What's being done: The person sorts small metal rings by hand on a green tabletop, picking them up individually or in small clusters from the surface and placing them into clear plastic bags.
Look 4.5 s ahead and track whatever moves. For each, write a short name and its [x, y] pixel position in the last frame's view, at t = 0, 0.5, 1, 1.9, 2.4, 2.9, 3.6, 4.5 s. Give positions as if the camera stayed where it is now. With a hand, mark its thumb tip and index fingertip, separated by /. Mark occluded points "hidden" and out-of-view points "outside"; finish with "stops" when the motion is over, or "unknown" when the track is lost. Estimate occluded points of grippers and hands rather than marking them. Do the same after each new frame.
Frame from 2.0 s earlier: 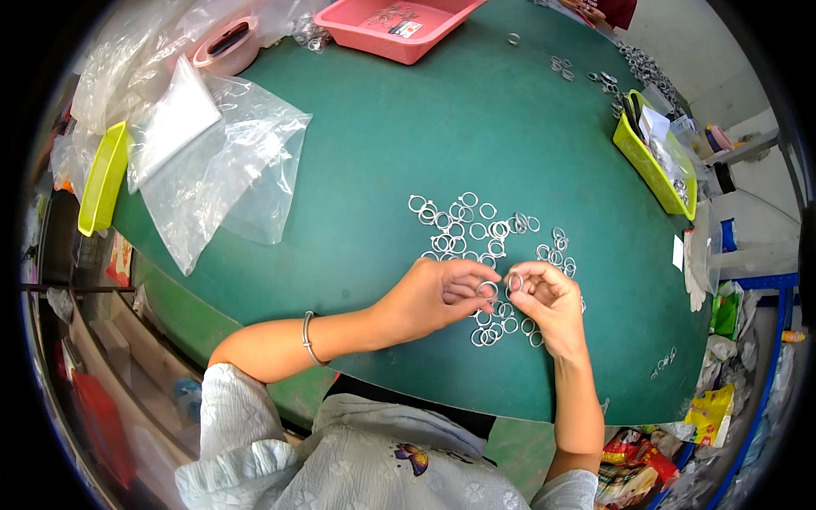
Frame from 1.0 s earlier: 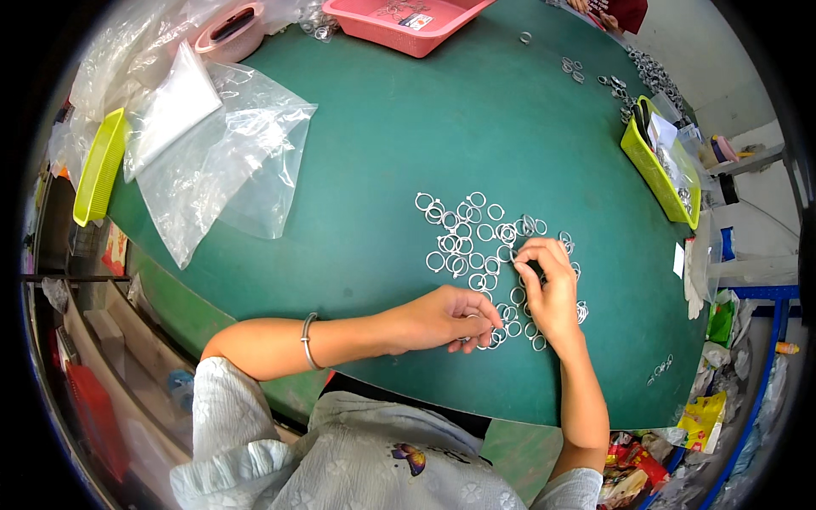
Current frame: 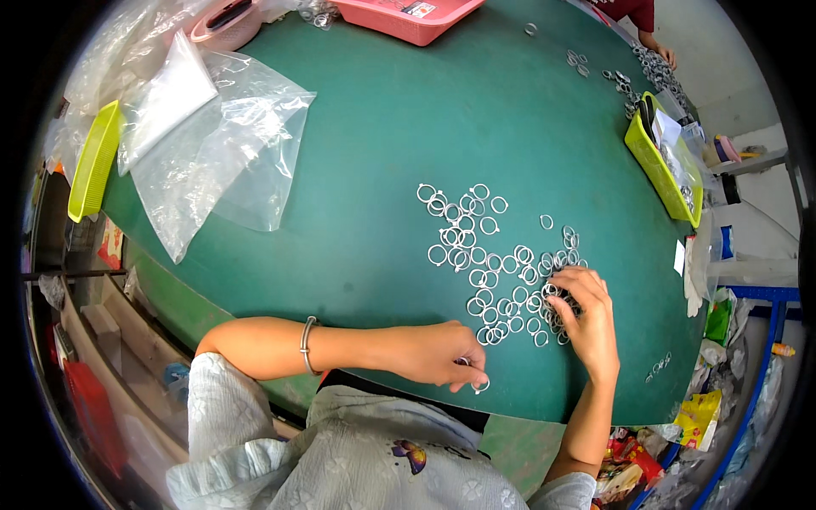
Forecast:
small bunch of silver rings: [463, 363] [469, 343] [468, 338] [470, 326] [466, 305] [464, 289] hidden [470, 390]
silver metal ring: hidden [521, 314] [504, 343] [615, 339] stops
left hand: [484, 381]/[469, 384] [491, 358]/[491, 362] [491, 351]/[505, 345] [482, 338]/[499, 330] [474, 311]/[498, 307] [472, 292]/[487, 290] [495, 418]/[520, 394] [490, 399]/[500, 375]
right hand: [550, 304]/[554, 286] [522, 321]/[528, 307] [508, 345]/[513, 331] [511, 344]/[541, 301] [553, 332]/[559, 313] [559, 339]/[568, 323] [510, 410]/[499, 389] [499, 395]/[503, 389]

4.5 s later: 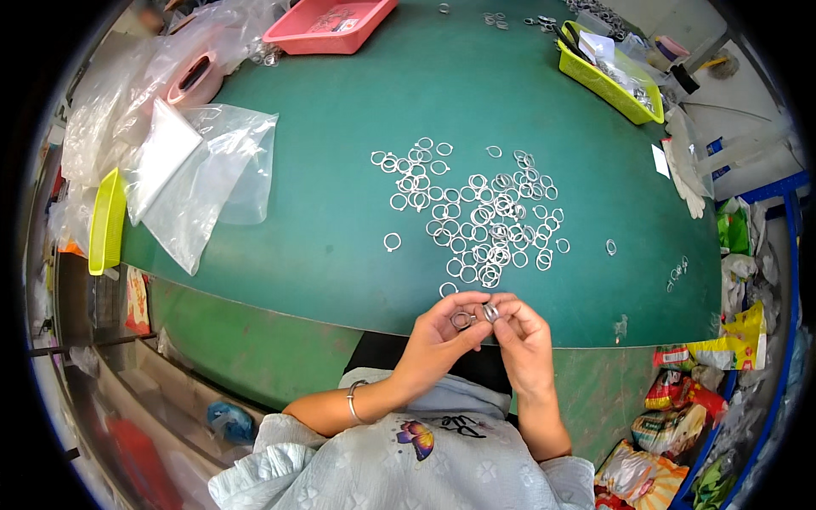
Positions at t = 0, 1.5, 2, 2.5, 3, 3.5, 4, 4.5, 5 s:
small bunch of silver rings: [462, 320] [453, 330] [450, 335] [451, 329] [454, 327] [458, 327] [450, 321] [469, 334] [453, 341]
left hand: [483, 324]/[489, 300] [453, 332]/[489, 289] [440, 295]/[490, 284] [467, 323]/[482, 319] [462, 324]/[481, 309] [462, 322]/[481, 310] [470, 315]/[482, 301] [477, 328]/[493, 323] [464, 308]/[487, 304]
right hand: [494, 321]/[495, 313] [502, 283]/[510, 278] [529, 306]/[531, 304] [496, 323]/[499, 322] [494, 285]/[503, 275] [505, 290]/[509, 279] [497, 308]/[490, 308] [504, 260]/[509, 250] [502, 272]/[506, 262]

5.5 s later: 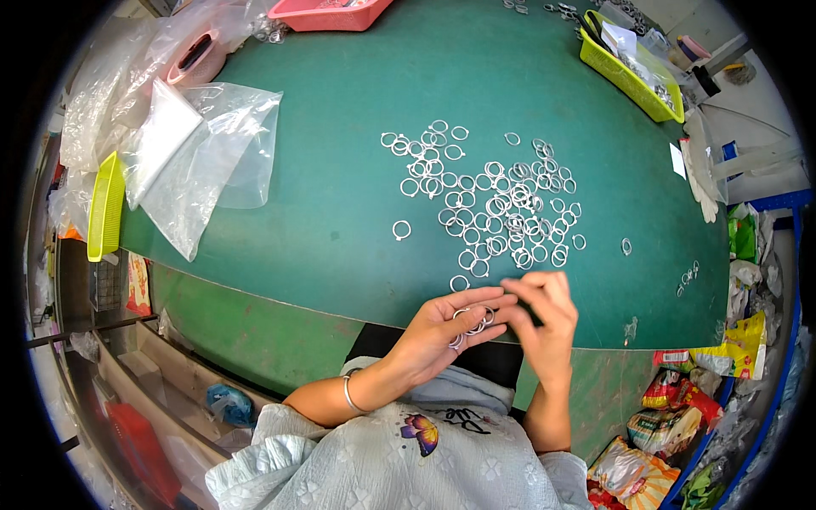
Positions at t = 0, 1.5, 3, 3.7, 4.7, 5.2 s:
small bunch of silver rings: [469, 325] [467, 326] [477, 227] [481, 222] [482, 229] [475, 215]
silver metal ring: hidden hidden hidden hidden [557, 180] [519, 206]
left hand: [481, 302]/[503, 290] [481, 309]/[502, 296] [497, 204]/[513, 210] [496, 218]/[510, 213] [500, 211]/[514, 217] [508, 212]/[514, 205]
right hand: [502, 306]/[510, 281] [525, 274]/[531, 261] [534, 228]/[535, 216] [548, 190]/[552, 180] [554, 183]/[551, 178] [519, 220]/[508, 215]

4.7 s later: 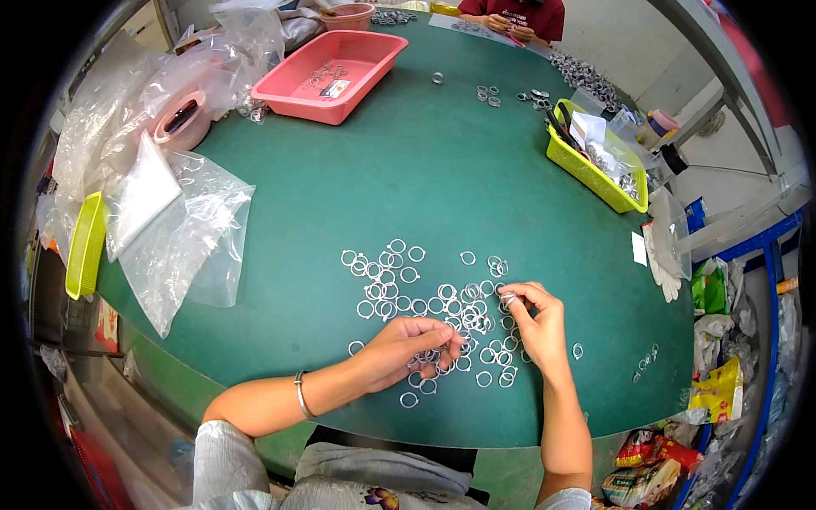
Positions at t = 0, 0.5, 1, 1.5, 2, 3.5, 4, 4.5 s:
small bunch of silver rings: [431, 351] [425, 338] [421, 336] [421, 335] [429, 371] [438, 368] [437, 352] [433, 346]
silver metal ring: [507, 298] [466, 332] [462, 335] [571, 319] [587, 337] stops
silver metal ring: hidden hidden hidden hidden hidden [517, 295] [486, 324] [489, 333]
left hand: [448, 335]/[462, 338] [455, 336]/[463, 327] [449, 334]/[457, 330] [443, 330]/[454, 325] [453, 354]/[470, 355] [445, 350]/[482, 341] [449, 333]/[470, 322] [446, 329]/[460, 328]
right hand: [506, 298]/[503, 293] [467, 341]/[458, 335] [463, 342]/[460, 329] [575, 324]/[573, 324] [556, 352]/[547, 355] [521, 304]/[521, 301] [494, 322]/[485, 313] [498, 326]/[487, 319]

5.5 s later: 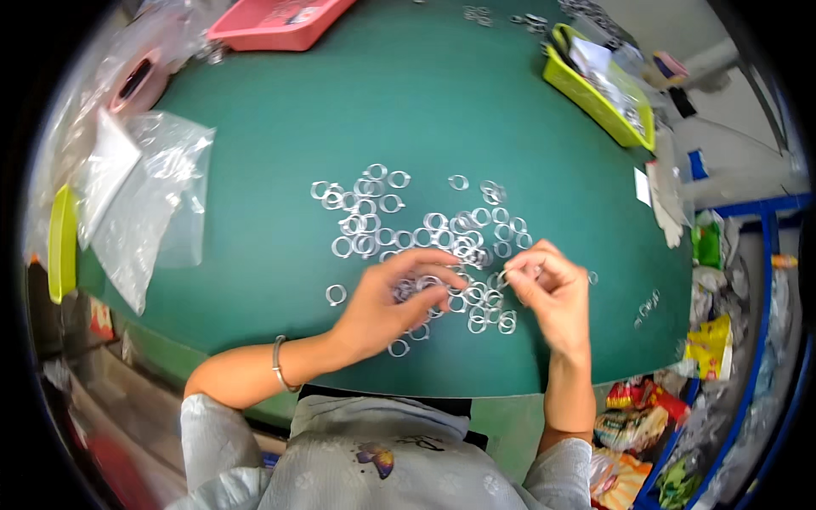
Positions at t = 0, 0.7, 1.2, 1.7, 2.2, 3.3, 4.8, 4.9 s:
small bunch of silver rings: [418, 288] [443, 291] [428, 285] [431, 285] [428, 289] [433, 284] hidden hidden
silver metal ring: [504, 277] [550, 276] [575, 275] stops
left hand: [457, 297]/[470, 263] [460, 295]/[474, 273] [459, 293]/[467, 270] [458, 281]/[469, 266] [451, 296]/[458, 271] [465, 283]/[470, 278] [486, 213]/[499, 211] [493, 219]/[500, 215]
right hand: [505, 287]/[505, 277] [525, 281]/[514, 276] [479, 284]/[481, 277] [522, 257]/[508, 254] [454, 300]/[457, 287] [472, 287]/[474, 282] [490, 263]/[476, 248] [511, 242]/[485, 241]

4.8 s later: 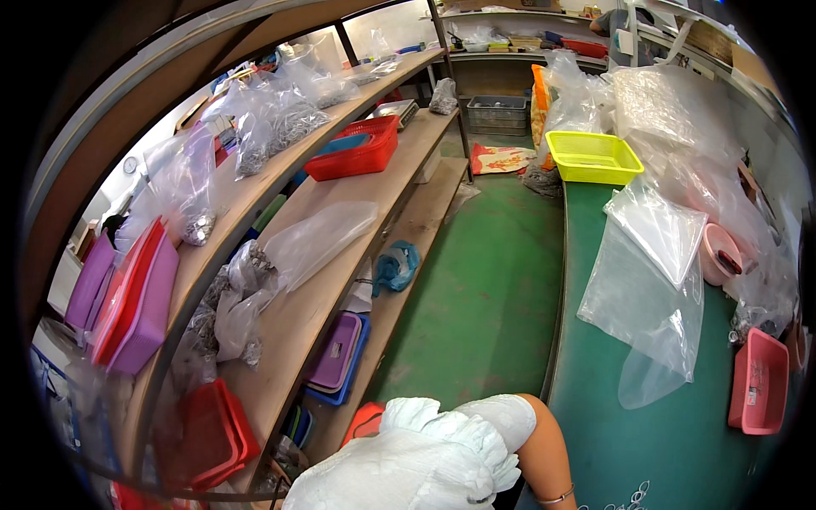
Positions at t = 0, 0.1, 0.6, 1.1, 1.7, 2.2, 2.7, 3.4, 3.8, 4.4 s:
clear plastic bag of metal rings: [256, 138] [256, 138] [256, 138] [256, 138] [249, 146] [253, 130] [557, 307] outside outside outside
left hand: outside outside outside [604, 502]/[620, 497] [259, 149]/[239, 147] [247, 127]/[246, 121] [504, 246]/[546, 270] outside outside outside
right hand: outside outside outside outside outside outside outside/[564, 507] outside outside outside

